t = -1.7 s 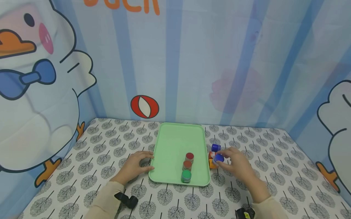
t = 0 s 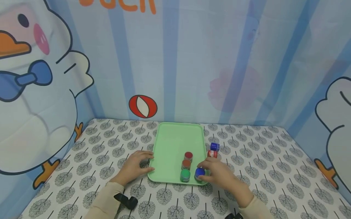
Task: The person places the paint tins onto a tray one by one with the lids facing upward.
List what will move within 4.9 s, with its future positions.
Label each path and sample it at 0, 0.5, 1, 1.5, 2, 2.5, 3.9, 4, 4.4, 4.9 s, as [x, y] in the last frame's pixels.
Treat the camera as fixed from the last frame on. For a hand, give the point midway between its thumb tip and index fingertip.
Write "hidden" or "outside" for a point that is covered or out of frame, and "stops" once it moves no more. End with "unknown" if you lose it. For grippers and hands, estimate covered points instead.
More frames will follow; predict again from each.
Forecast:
right hand: [195, 168] [195, 169] [196, 169] [198, 165] [203, 160] [208, 156] [212, 160] [212, 160] [212, 160] [211, 157]

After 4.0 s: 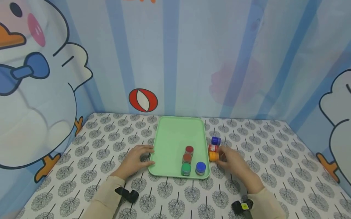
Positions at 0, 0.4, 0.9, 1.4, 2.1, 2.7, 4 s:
orange paint tin: [214, 157] [214, 156] [214, 156] [210, 154] [204, 156] [201, 157] [200, 157]
right hand: [212, 155] [213, 155] [211, 152] [206, 151] [201, 152] stops

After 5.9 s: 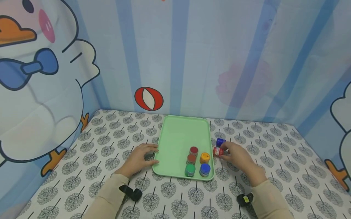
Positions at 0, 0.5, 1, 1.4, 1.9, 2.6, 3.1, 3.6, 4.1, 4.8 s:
red paint tin: [218, 151] [218, 151] [218, 151] [219, 151] [219, 151] [218, 150] [214, 149] [209, 149] stops
right hand: [216, 151] [216, 150] [216, 150] [215, 150] [215, 149] [213, 147] [209, 146] [206, 147] stops

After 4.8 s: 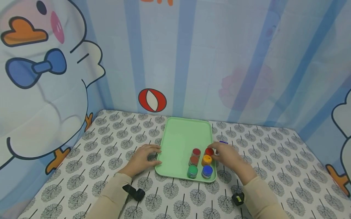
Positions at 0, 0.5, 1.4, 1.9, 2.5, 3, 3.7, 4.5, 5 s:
right hand: [207, 150] [208, 150] [215, 143] [218, 143] stops

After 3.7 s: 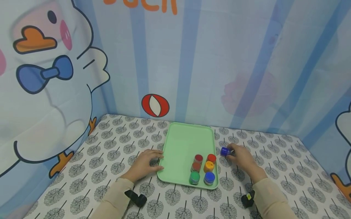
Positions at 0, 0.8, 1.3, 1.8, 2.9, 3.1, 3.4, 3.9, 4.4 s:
dark blue paint tin: [225, 151] [225, 151] [225, 151] [221, 150] [213, 150] [211, 152] stops
right hand: [222, 149] [222, 148] [221, 147] [217, 145] [209, 146] stops

